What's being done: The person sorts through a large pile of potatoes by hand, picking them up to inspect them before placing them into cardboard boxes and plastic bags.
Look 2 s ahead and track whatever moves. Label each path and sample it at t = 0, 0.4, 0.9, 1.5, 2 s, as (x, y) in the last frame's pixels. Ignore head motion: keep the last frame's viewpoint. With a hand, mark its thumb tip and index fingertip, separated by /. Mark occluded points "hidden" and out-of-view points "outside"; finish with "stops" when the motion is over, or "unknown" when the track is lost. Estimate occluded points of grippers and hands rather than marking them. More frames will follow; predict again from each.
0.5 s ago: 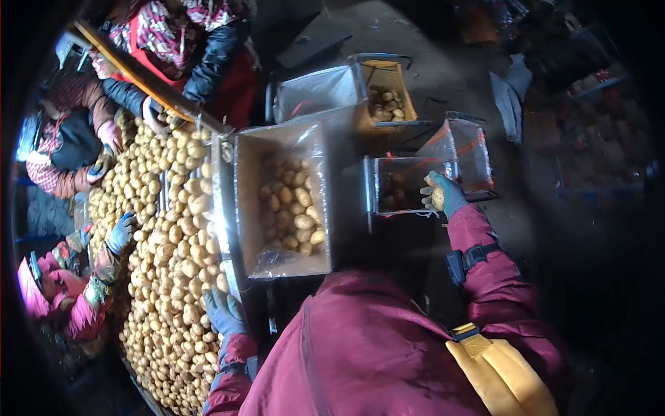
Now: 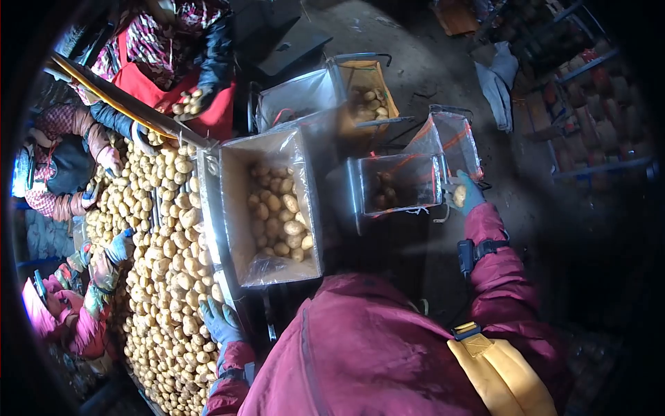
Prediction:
large pale yellow potato: (459, 196) (372, 201) (287, 257) hidden hidden
left hand: (224, 307)/(208, 297) (226, 308)/(208, 298) (226, 308)/(207, 299) (198, 343)/(179, 341) (187, 346)/(170, 349)
right hand: (459, 170)/(449, 178) (370, 169)/(346, 190) (269, 249)/(268, 258) (246, 210)/(241, 206) (191, 307)/(201, 312)

